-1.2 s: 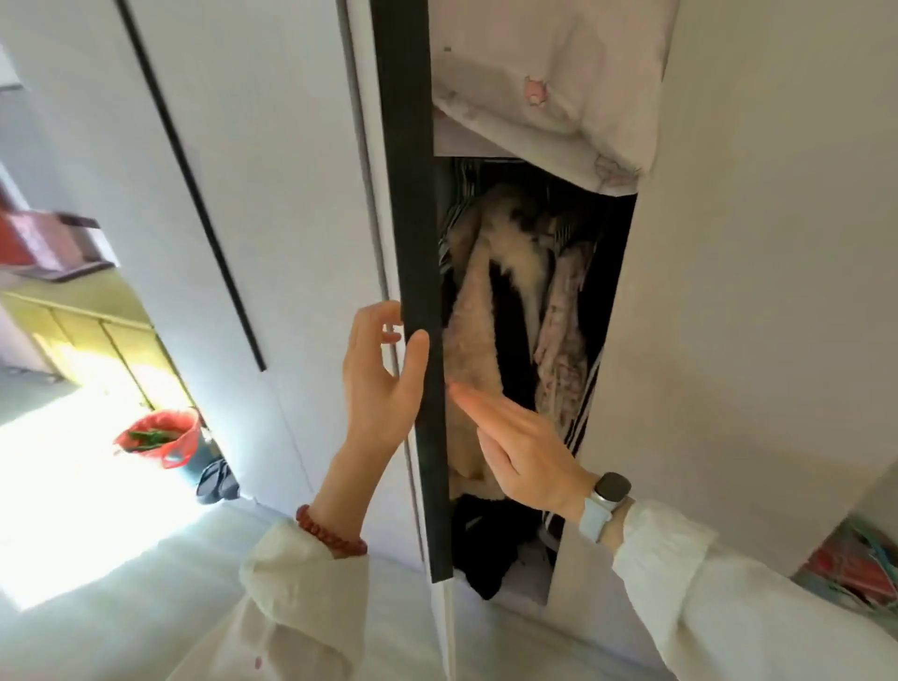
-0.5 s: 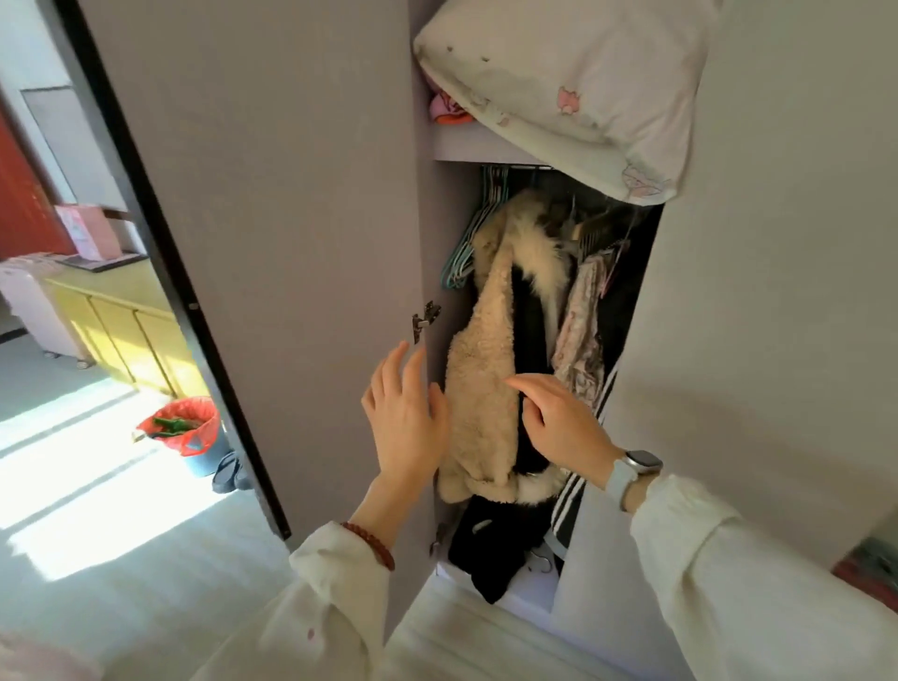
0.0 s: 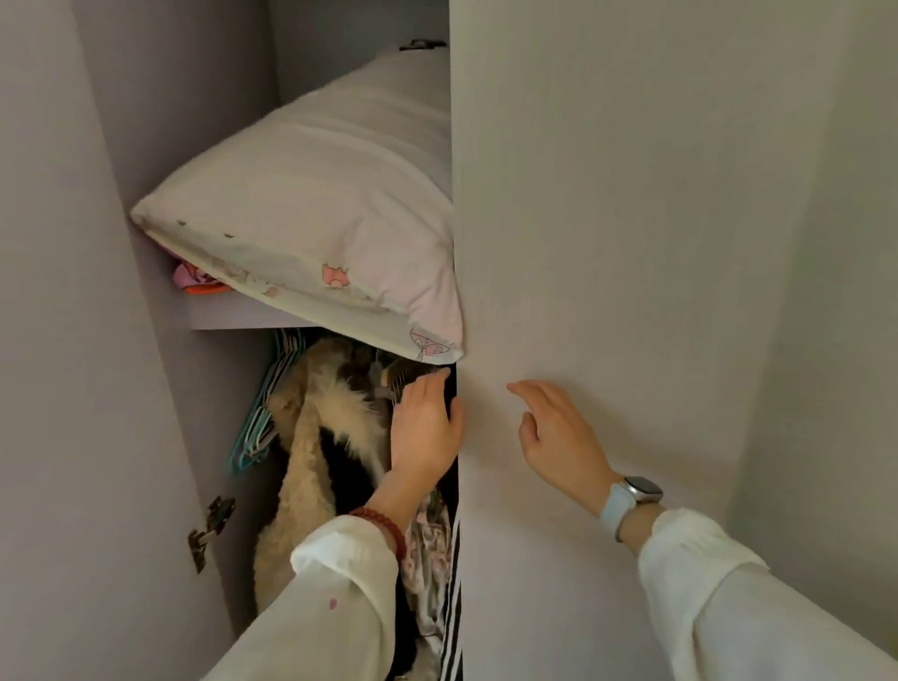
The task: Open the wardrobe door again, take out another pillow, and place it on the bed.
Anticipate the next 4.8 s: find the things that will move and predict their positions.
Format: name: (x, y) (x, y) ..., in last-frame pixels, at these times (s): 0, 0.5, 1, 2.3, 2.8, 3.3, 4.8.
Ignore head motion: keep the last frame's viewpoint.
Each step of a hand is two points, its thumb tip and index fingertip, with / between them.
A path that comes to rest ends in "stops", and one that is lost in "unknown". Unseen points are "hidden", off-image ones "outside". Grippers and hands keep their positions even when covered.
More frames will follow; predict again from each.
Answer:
plain pale wardrobe door: (624, 309) (576, 401) (741, 549) outside stops
pink cartoon pillow with bow: (330, 211) (330, 211) (330, 211) (330, 211) (367, 208) (347, 218) (494, 293)
left hand: (454, 395)/(440, 362) (475, 456)/(491, 413) (616, 579)/(694, 535) (466, 116)/(476, 81) (322, 159)/(283, 137) (258, 146)/(268, 165) (438, 209)/(439, 210)
right hand: (529, 415)/(510, 382) (546, 517)/(541, 467) (687, 645)/(715, 569) (633, 188)/(639, 150) (432, 169)/(512, 179) (490, 174)/(490, 175) (615, 244)/(625, 252)

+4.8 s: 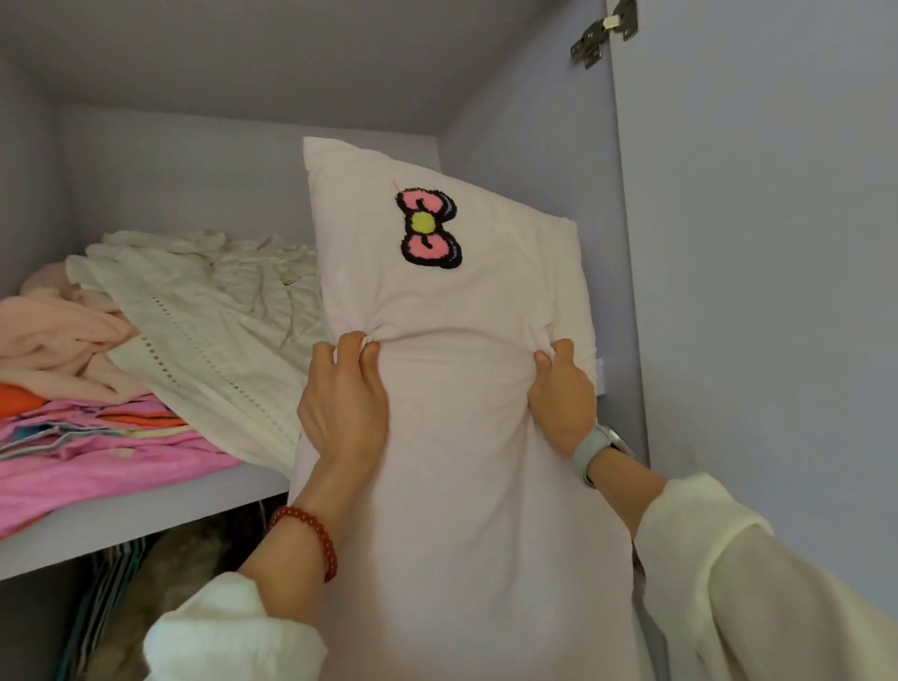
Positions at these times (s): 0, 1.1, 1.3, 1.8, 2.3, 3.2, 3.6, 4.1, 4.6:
left hand: (365, 341)/(359, 340) outside unknown

